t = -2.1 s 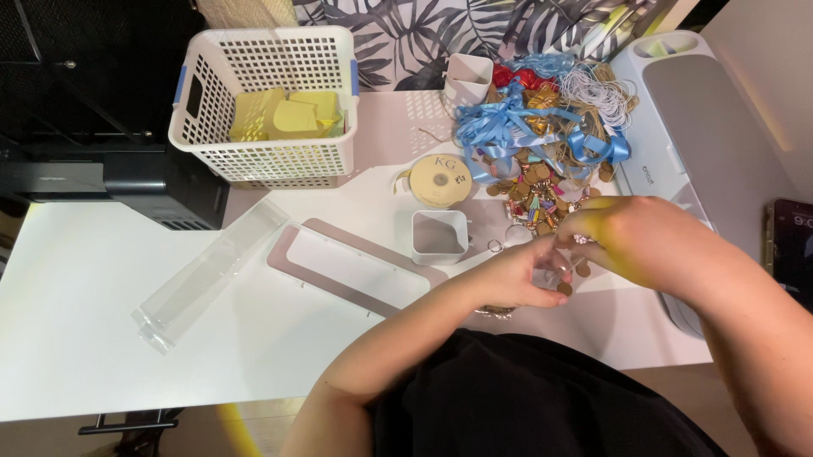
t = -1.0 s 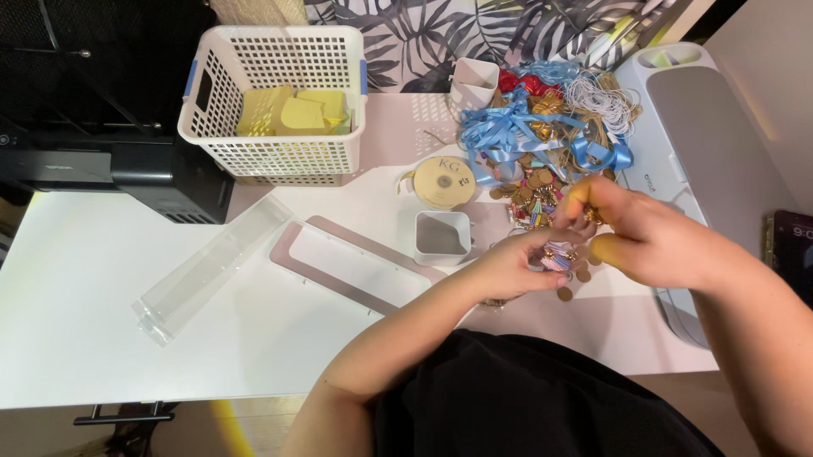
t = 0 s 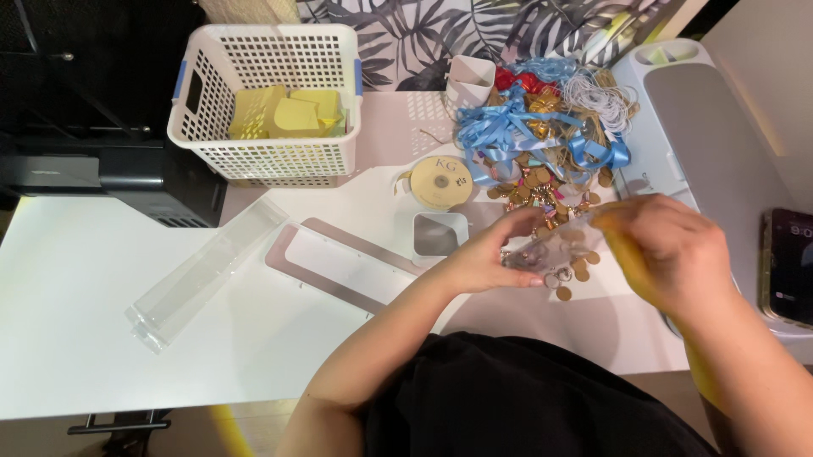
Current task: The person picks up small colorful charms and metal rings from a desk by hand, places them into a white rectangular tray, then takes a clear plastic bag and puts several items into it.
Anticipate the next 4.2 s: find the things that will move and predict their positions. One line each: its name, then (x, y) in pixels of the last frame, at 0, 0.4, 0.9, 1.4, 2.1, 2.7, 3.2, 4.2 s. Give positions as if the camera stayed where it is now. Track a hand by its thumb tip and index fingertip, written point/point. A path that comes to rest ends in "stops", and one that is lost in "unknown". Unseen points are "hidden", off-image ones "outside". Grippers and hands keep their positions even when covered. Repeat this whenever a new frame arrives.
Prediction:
clear plastic bag of tassel charms: (528, 256) (539, 250) (539, 252) (526, 253) (539, 275) (548, 288) (570, 271) (531, 277)
left hand: (538, 281)/(540, 209) (526, 275)/(525, 210) (533, 257)/(537, 251) (534, 234)/(537, 228) (540, 239)/(546, 215) (589, 232)/(596, 241) (581, 255)/(599, 227) (555, 244)/(561, 244)
right hand: (595, 227)/(587, 221) (598, 222)/(587, 214) (618, 205)/(614, 211) (621, 212)/(627, 172) (538, 294)/(526, 281) (539, 291)/(540, 277) (551, 276)/(549, 264) (509, 291)/(508, 301)

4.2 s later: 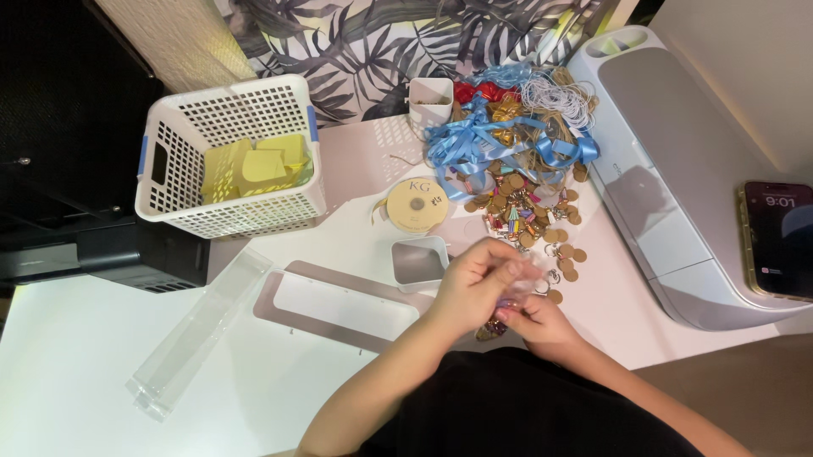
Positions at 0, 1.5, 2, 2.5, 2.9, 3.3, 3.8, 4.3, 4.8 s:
clear plastic bag of tassel charms: (511, 298) (454, 247) (448, 265) (443, 261) (459, 264) (460, 264) (471, 271) (459, 273) (441, 277)
yellow tassel charm: hidden (508, 245) (508, 245) (510, 235) (526, 213) (467, 242) (462, 264) (457, 287) (445, 288)
left hand: (524, 266)/(530, 265) (450, 271)/(454, 260) (443, 261)/(448, 252) (443, 242)/(450, 234) (459, 243)/(464, 222) (477, 262)/(472, 229) (466, 248)/(482, 234) (450, 251)/(463, 247) (428, 265)/(438, 255)
right hand: (495, 312)/(496, 322) (518, 225)/(508, 213) (511, 233)/(512, 228) (515, 235)/(511, 231) (535, 219)/(541, 212) (480, 245)/(484, 243) (486, 264)/(484, 258) (514, 242)/(510, 233) (499, 278)/(499, 270)

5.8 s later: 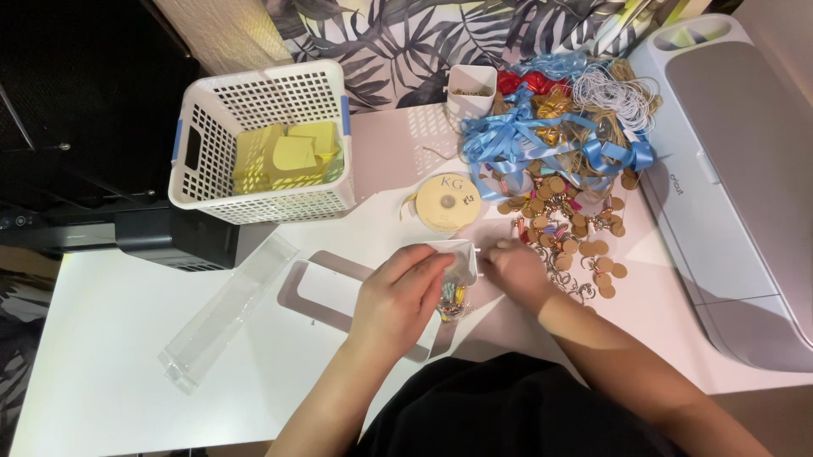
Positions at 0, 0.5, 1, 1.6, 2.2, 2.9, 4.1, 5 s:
clear plastic bag of tassel charms: (453, 287) (519, 276) (508, 300) (505, 299) (494, 285) (491, 274) (495, 284) (501, 286)
brown tassel charm: (562, 262) (595, 244) (526, 275) hidden hidden hidden hidden hidden
bunch of gold-capped tassel charms: hidden hidden hidden hidden hidden hidden (596, 258) (628, 274)
left hand: (438, 269)/(450, 258) (517, 270)/(532, 252) (529, 278)/(540, 237) (534, 270)/(539, 239) (487, 269)/(501, 247) (477, 265)/(491, 242) (485, 265)/(501, 249) (489, 268)/(505, 253)
right hand: (482, 265)/(486, 260) (588, 272)/(596, 262) (554, 275)/(550, 270) (566, 267)/(560, 250) (529, 255)/(530, 250) (565, 242)/(560, 235) (589, 244)/(587, 246) (628, 257)/(625, 253)

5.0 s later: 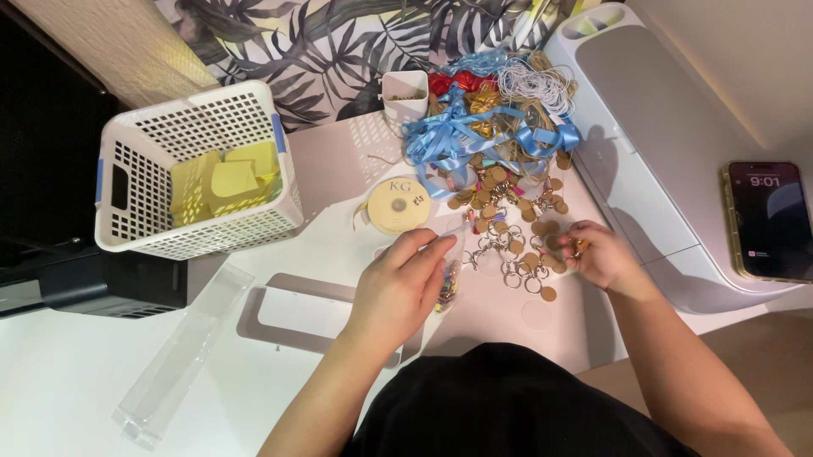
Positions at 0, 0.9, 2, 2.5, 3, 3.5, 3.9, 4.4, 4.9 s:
clear plastic bag of tassel charms: (450, 275) (446, 279) (445, 281) (446, 291) (442, 295) (447, 291) (444, 293) (481, 278) (475, 331)
bunch of gold-capped tassel charms: (575, 248) hidden (507, 244) (483, 239) (471, 234) (472, 229) (464, 227) hidden hidden
left hand: (436, 260)/(448, 243) (432, 263)/(446, 246) (437, 252)/(447, 237) (462, 251)/(458, 224) (461, 251)/(458, 222) (464, 250)/(461, 216) (461, 248)/(457, 216) (490, 287)/(490, 269) (483, 319)/(484, 310)
right hand: (572, 232)/(570, 229) (538, 241)/(531, 234) (503, 252)/(502, 241) (480, 248)/(469, 230) (481, 248)/(477, 216) (488, 230)/(475, 209) (478, 231)/(468, 206) (509, 268)/(508, 272) (502, 292)/(503, 288)

